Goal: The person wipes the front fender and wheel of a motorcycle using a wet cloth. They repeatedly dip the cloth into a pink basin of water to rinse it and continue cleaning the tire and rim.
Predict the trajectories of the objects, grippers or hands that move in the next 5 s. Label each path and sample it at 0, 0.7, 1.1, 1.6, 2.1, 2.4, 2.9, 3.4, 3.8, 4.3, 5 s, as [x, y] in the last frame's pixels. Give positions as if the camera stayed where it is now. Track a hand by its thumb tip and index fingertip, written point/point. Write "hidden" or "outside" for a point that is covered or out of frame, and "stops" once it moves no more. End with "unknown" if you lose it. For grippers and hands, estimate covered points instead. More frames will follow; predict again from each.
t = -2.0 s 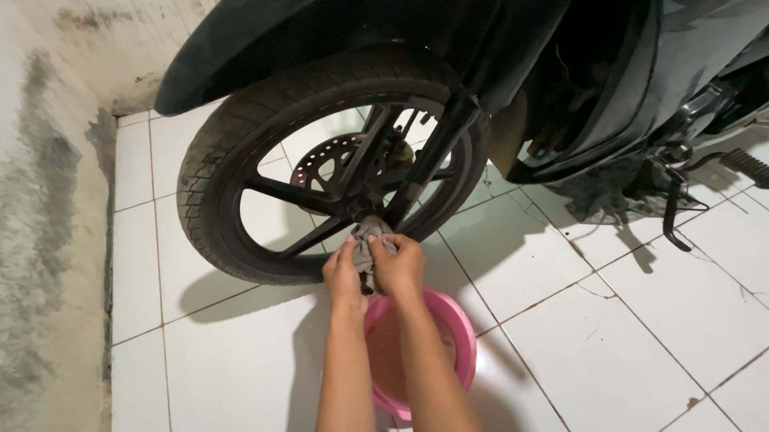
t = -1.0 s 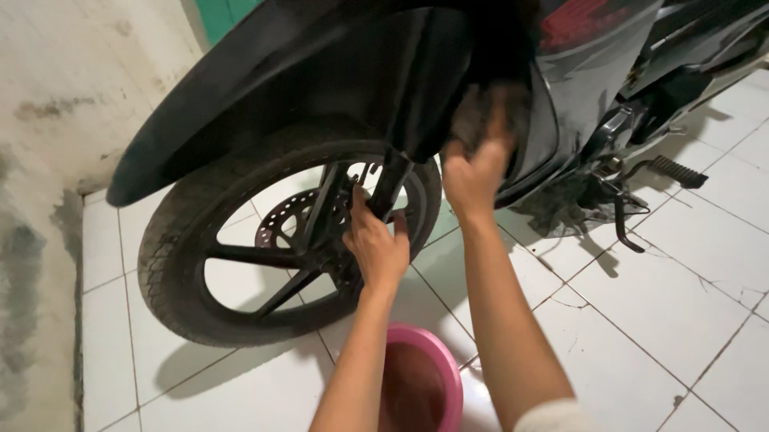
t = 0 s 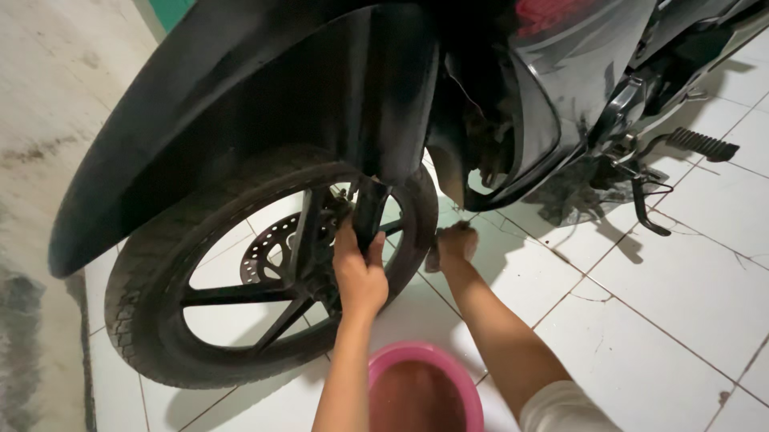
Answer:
grey cleaning cloth: [442, 244] [456, 182] [527, 57] [533, 134] [518, 206] [499, 235] [295, 98] [19, 231] [179, 369] [380, 388] [412, 421]
left hand: [380, 233]/[357, 211] [381, 237]/[355, 215] [381, 238]/[352, 216] [379, 239]/[351, 216] [380, 238]/[350, 214] [378, 239]/[352, 216] [98, 277]/[64, 284] [18, 313]/[61, 283] [37, 315]/[58, 295] [359, 375]/[368, 363] outside/[388, 397]
right hand: [443, 222]/[456, 224] [465, 188]/[465, 147] [509, 129]/[497, 113] [544, 168]/[526, 159] [520, 228]/[514, 224] [514, 244]/[491, 238] [323, 102]/[269, 28] [52, 227]/outside [182, 346]/[196, 316] [365, 381]/[376, 352] outside/[406, 412]

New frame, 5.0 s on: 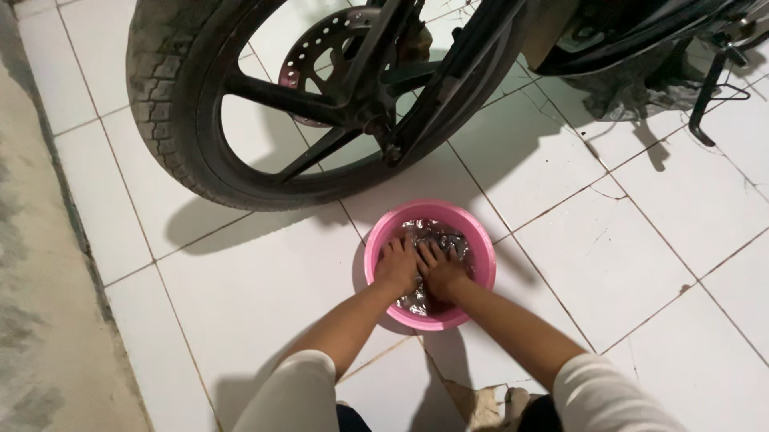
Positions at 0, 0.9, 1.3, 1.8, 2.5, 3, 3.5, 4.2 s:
grey cleaning cloth: [423, 258] [421, 263] [418, 245] [414, 235] [429, 259] [429, 242] [438, 254] [431, 242]
left hand: [410, 278]/[405, 235] [413, 275]/[408, 247] [396, 254]/[390, 236] [421, 244]/[395, 234] [410, 235]/[427, 247] [410, 236]/[420, 229] [437, 224]/[429, 225] [445, 256]/[443, 249]
right hand: [426, 276]/[415, 251] [436, 266]/[428, 254] [429, 255]/[425, 225] [428, 262]/[420, 252] [437, 273]/[420, 239] [434, 219]/[423, 221] [427, 224]/[417, 229] [412, 205]/[419, 228]

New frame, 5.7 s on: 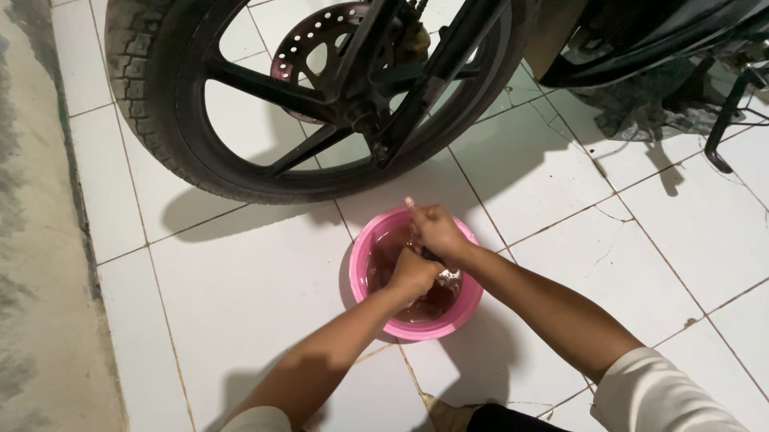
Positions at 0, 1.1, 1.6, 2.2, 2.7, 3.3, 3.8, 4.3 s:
grey cleaning cloth: [429, 254] [430, 241] [426, 193] [447, 153] [412, 157] [357, 57] [228, 67] [252, 46]
left hand: [445, 266]/[443, 266] [454, 274]/[428, 232] [407, 183]/[430, 170] [403, 140]/[409, 125] [329, 114]/[328, 118] [157, 31]/outside [148, 30]/outside [147, 34]/outside
right hand: [407, 200]/[421, 232] [423, 198]/[411, 219] [460, 167]/[451, 178] [448, 151]/[434, 138] [465, 147]/[447, 152] [403, 10]/outside [225, 52]/[245, 26] [257, 26]/outside

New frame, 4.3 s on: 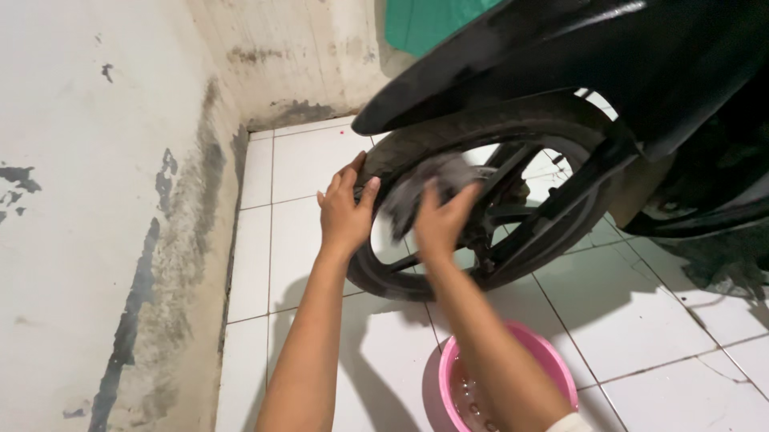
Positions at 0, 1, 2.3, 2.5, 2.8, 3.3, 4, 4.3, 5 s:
grey cleaning cloth: [423, 190] [454, 170] [478, 158] [395, 195] [367, 250] [363, 271] [375, 274] [373, 256] [373, 280]
left hand: [378, 180]/[363, 155] [383, 183]/[367, 161] [378, 183]/[371, 159] [364, 183]/[367, 160] [352, 182]/[356, 162] stops
right hand: [432, 180]/[471, 170] [444, 180]/[479, 160] [444, 179]/[455, 154] [386, 229]/[383, 204] [369, 262]/[369, 259] [371, 285]/[365, 272] [375, 288]/[365, 275] [361, 269]/[360, 264] [378, 286]/[373, 274]

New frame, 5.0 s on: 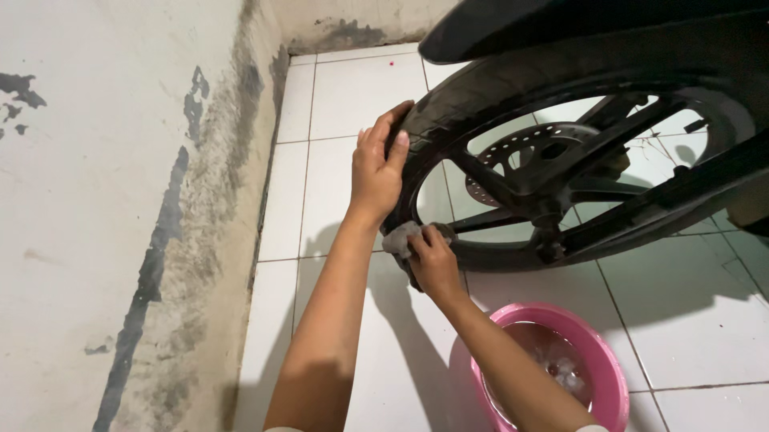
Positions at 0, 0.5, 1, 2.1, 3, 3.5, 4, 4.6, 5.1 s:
grey cleaning cloth: [408, 242] [515, 149] [579, 125] [498, 181] [492, 173] [491, 181] [466, 164] [494, 184] [490, 235]
left hand: [407, 132]/[409, 106] [407, 134]/[408, 106] [407, 129]/[411, 103] [410, 133]/[399, 100] [443, 160]/[418, 122] [439, 164]/[418, 123] [437, 163]/[417, 122] [436, 166]/[415, 122] [453, 181]/[452, 189]
right hand: [413, 248]/[409, 235] [519, 147]/[547, 125] [604, 116]/[616, 112] [495, 199]/[502, 173] [490, 189]/[497, 158] [491, 195]/[499, 162] [456, 171]/[473, 138] [498, 191]/[502, 160] [503, 210]/[505, 199]

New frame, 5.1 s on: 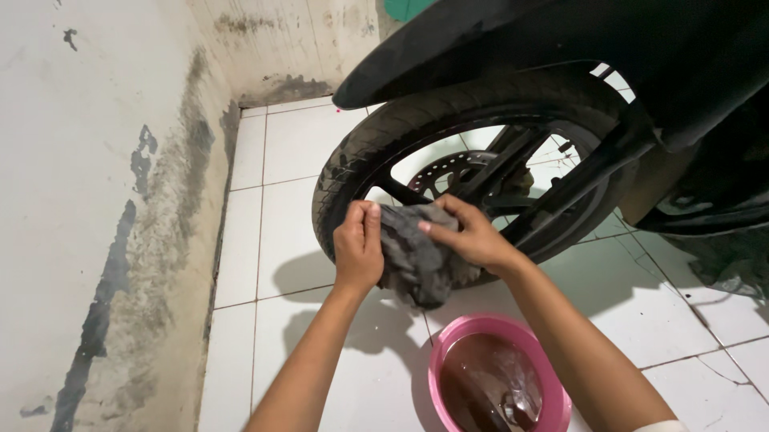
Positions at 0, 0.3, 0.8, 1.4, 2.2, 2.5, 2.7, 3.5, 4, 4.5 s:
grey cleaning cloth: [415, 250] [409, 255] [408, 190] [399, 217] [418, 240] [402, 223] [414, 246] [458, 209] [471, 204] [477, 204]
left hand: [374, 206]/[378, 214] [351, 201]/[355, 209] [366, 196]/[307, 162] [364, 194]/[320, 169] stops
right hand: [422, 227]/[426, 218] [430, 237]/[411, 214] [401, 188]/[407, 185] [404, 207]/[405, 199] [415, 207]/[420, 188] [399, 198]/[405, 178] [416, 221]/[428, 190] [463, 210]/[457, 190] [443, 226]/[439, 197] [475, 195]/[492, 172]

